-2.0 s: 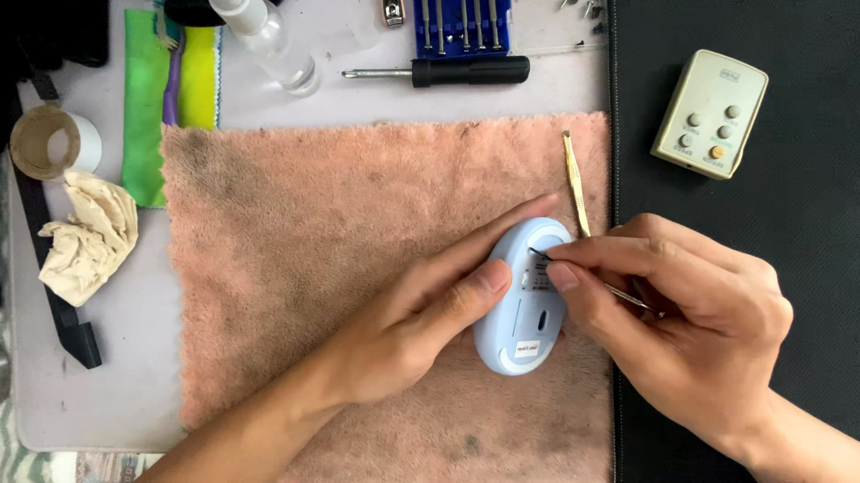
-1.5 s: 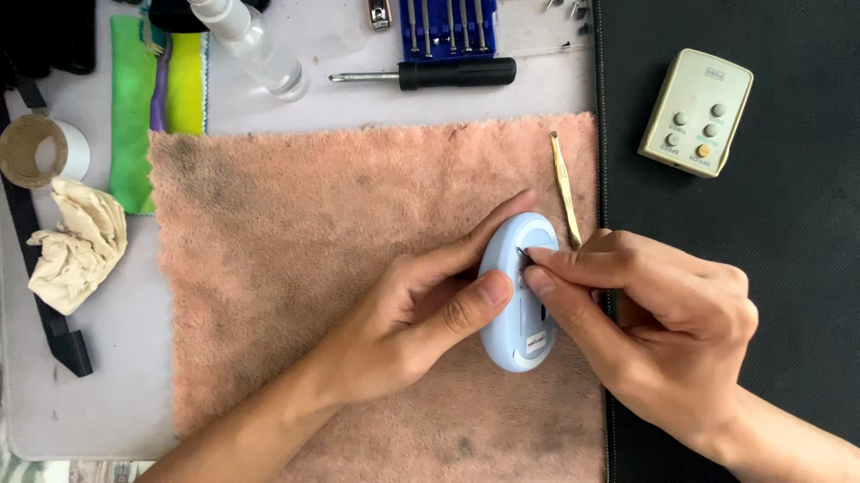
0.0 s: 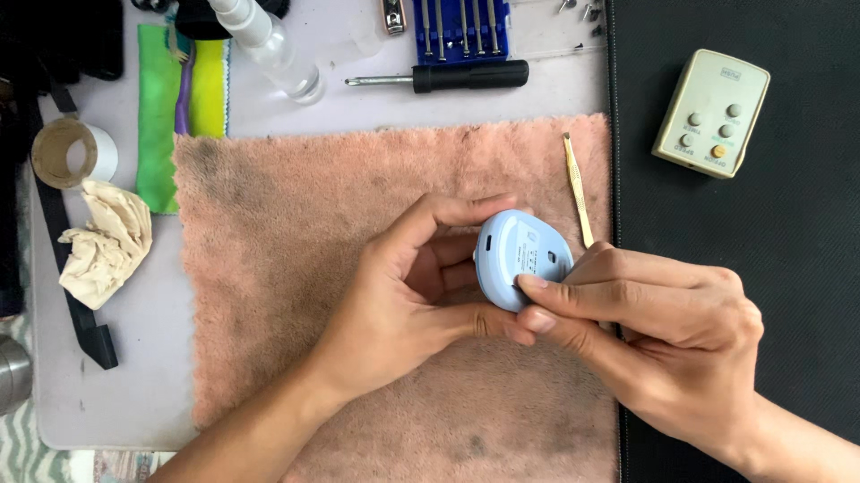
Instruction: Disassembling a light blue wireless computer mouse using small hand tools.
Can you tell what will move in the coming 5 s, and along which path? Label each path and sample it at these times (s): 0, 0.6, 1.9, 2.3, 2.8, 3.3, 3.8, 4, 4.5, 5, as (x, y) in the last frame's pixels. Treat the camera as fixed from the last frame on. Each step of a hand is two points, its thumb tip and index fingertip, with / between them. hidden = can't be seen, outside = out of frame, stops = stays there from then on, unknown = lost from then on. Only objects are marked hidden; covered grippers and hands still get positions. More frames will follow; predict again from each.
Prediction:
curved white mouse foot strip: (505, 255) (484, 252) (496, 256) (495, 251) (496, 253) (491, 259) stops
left hand: (520, 338)/(509, 216) (525, 314)/(492, 209) (536, 329)/(504, 229) (532, 324)/(512, 213) (532, 330)/(514, 218) (529, 325)/(505, 208) (531, 323)/(488, 222) (528, 319)/(486, 223) (529, 322)/(492, 222) (529, 321)/(494, 225)
right hand: (521, 329)/(521, 289) (533, 289)/(532, 273) (552, 290)/(553, 285) (552, 284)/(551, 286) (543, 289)/(544, 288) (549, 304)/(537, 285) (558, 293)/(562, 280) (547, 296)/(547, 283) (544, 298)/(546, 293) (546, 295)/(547, 293)

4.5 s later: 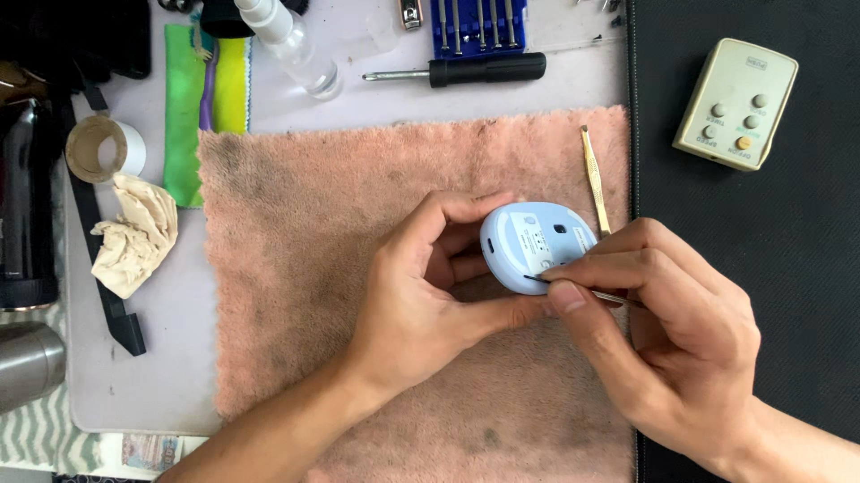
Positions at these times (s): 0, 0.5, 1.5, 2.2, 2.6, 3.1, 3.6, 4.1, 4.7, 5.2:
light blue wireless mouse: (536, 247) (536, 248) (536, 243) (536, 245) (537, 244) (549, 255) (518, 225) (519, 228) (523, 231) (532, 239)
thin metal precision screwdriver: (594, 294) (594, 293) (597, 296) (590, 298) (589, 299) (582, 303) (577, 295) (577, 296) (579, 304) (592, 293)
curved white mouse foot strip: (507, 255) (507, 255) (503, 252) (503, 256) (505, 256) (524, 274) (475, 259) (480, 260) (483, 265) (495, 263)
left hand: (545, 314)/(508, 214) (545, 312)/(510, 217) (543, 307)/(500, 214) (541, 307)/(504, 218) (545, 305)/(505, 216) (564, 316)/(526, 236) (537, 294)/(463, 208) (537, 297)/(470, 213) (539, 302)/(476, 218) (544, 307)/(491, 222)
right hand: (561, 290)/(562, 285) (563, 286)/(563, 284) (569, 295)/(569, 285) (555, 295)/(556, 284) (556, 298)/(556, 283) (553, 299)/(555, 287) (546, 292)/(549, 271) (543, 290)/(542, 274) (542, 297)/(536, 284) (554, 287)/(559, 275)

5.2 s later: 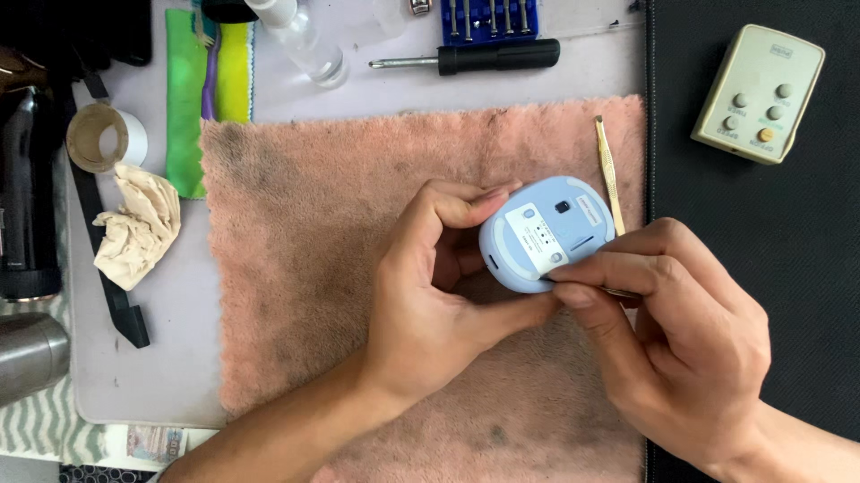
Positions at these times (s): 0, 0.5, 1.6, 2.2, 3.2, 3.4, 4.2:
light blue wireless mouse: (546, 233) (550, 238) (556, 241) (570, 252) (556, 238) stops
curved white mouse foot strip: (507, 258) (512, 254) (520, 249) (539, 263) (518, 245) stops
left hand: (556, 304)/(502, 215) (562, 305)/(507, 220) (564, 305)/(525, 211) (579, 323)/(546, 225) (565, 303)/(520, 210) stops
right hand: (567, 282)/(572, 270) (575, 275)/(576, 273) (572, 281)/(569, 272) (574, 295)/(575, 277) (586, 275)/(586, 280) (585, 274)/(586, 280) (573, 279)/(574, 281)

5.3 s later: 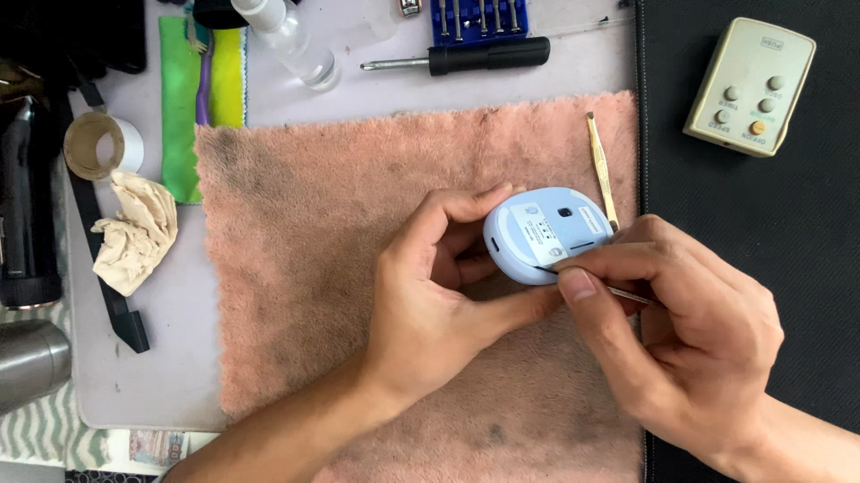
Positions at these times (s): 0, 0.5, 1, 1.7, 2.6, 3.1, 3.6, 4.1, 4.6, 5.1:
thin metal precision screwdriver: (606, 287) (599, 285) (596, 286) (604, 290) (596, 287) (591, 289) (588, 290) (585, 299) (583, 306) (578, 309)
left hand: (559, 300)/(510, 207) (555, 299)/(511, 216) (555, 297)/(511, 213) (558, 298)/(505, 211) (556, 299)/(509, 215) (554, 300)/(509, 220) (556, 298)/(506, 220) (558, 293)/(506, 225) (560, 282)/(498, 215) (555, 272)/(499, 220)
right hand: (575, 276)/(575, 281) (565, 279)/(569, 274) (562, 278)/(567, 272) (573, 283)/(577, 284) (562, 281)/(562, 272) (557, 282)/(562, 277) (555, 281)/(561, 279) (554, 289)/(563, 291) (548, 288)/(559, 294) (545, 294)/(551, 292)

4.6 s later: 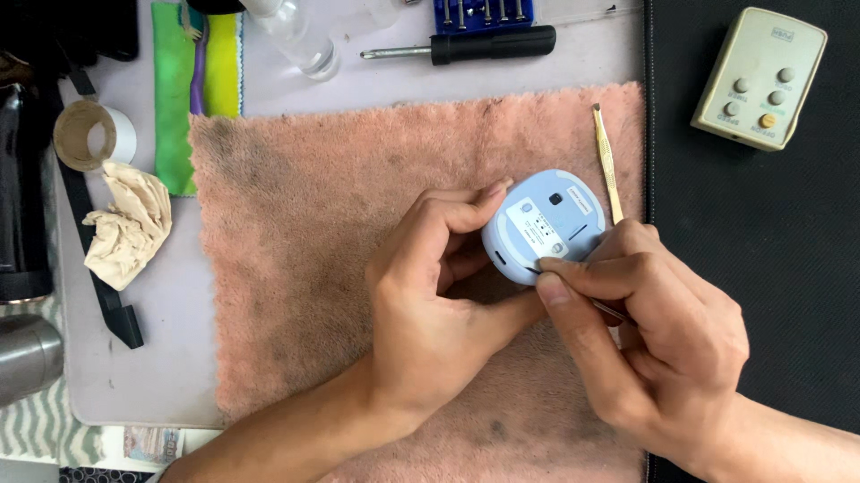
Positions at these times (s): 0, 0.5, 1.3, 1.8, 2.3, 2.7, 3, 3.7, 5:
light blue wireless mouse: (544, 227) (546, 227) (502, 198) (499, 200) (505, 206) (507, 209) (512, 211) (508, 209) (506, 208)
thin metal precision screwdriver: (589, 302) (583, 305) (548, 280) (557, 296) (551, 305) (552, 307) (549, 307) (557, 313) (550, 284)
curved white mouse foot strip: (509, 250) (512, 256) (481, 238) (482, 242) (491, 251) (496, 253) (504, 257) (527, 255) (530, 250)
left hand: (565, 277)/(502, 208) (559, 267)/(503, 214) (548, 248)/(455, 194) (544, 235)/(465, 123) (547, 247)/(475, 135) (548, 241)/(484, 147) (550, 240)/(491, 149) (537, 241)/(521, 167) (517, 222)/(527, 172)
right hand: (552, 284)/(563, 289) (549, 290)/(555, 288) (540, 284)/(538, 265) (546, 294)/(549, 289) (537, 307)/(541, 293) (536, 308)/(539, 297) (531, 304)/(543, 301) (535, 309)/(546, 305) (543, 294)/(554, 297)

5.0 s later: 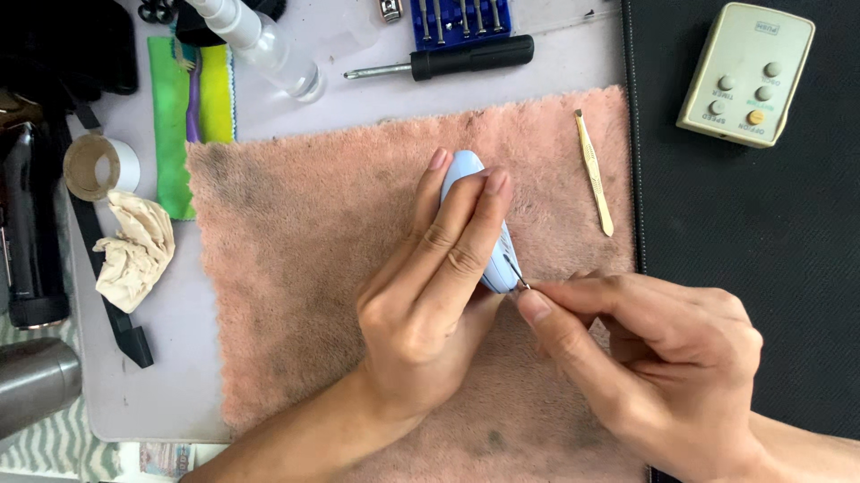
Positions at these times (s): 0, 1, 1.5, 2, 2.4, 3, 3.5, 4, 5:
light blue wireless mouse: (484, 223) (498, 222) (517, 227) (499, 221) (472, 215) (513, 257) (487, 267) stops
thin metal precision screwdriver: (533, 295) (605, 249) (624, 295) (640, 273) (725, 242) (714, 272) (656, 295) (627, 296) hidden
curved white mouse foot strip: (509, 263) hidden hidden (543, 279) (566, 220) (579, 230) (531, 255) (516, 250) hidden
left hand: (497, 235)/(500, 187) (516, 241)/(528, 188) (542, 257)/(564, 205) (514, 240)/(545, 208) (520, 246)/(462, 190) (531, 322)/(506, 183) (512, 260)/(496, 270) (506, 262)/(493, 268) (503, 333)/(488, 202)
right hand: (527, 306)/(538, 308) (548, 284)/(547, 261) (553, 282)/(548, 296) (566, 266)/(562, 295) (619, 212)/(611, 238) (629, 230)/(607, 231) (586, 256)/(573, 258) (553, 272)/(537, 239) outside

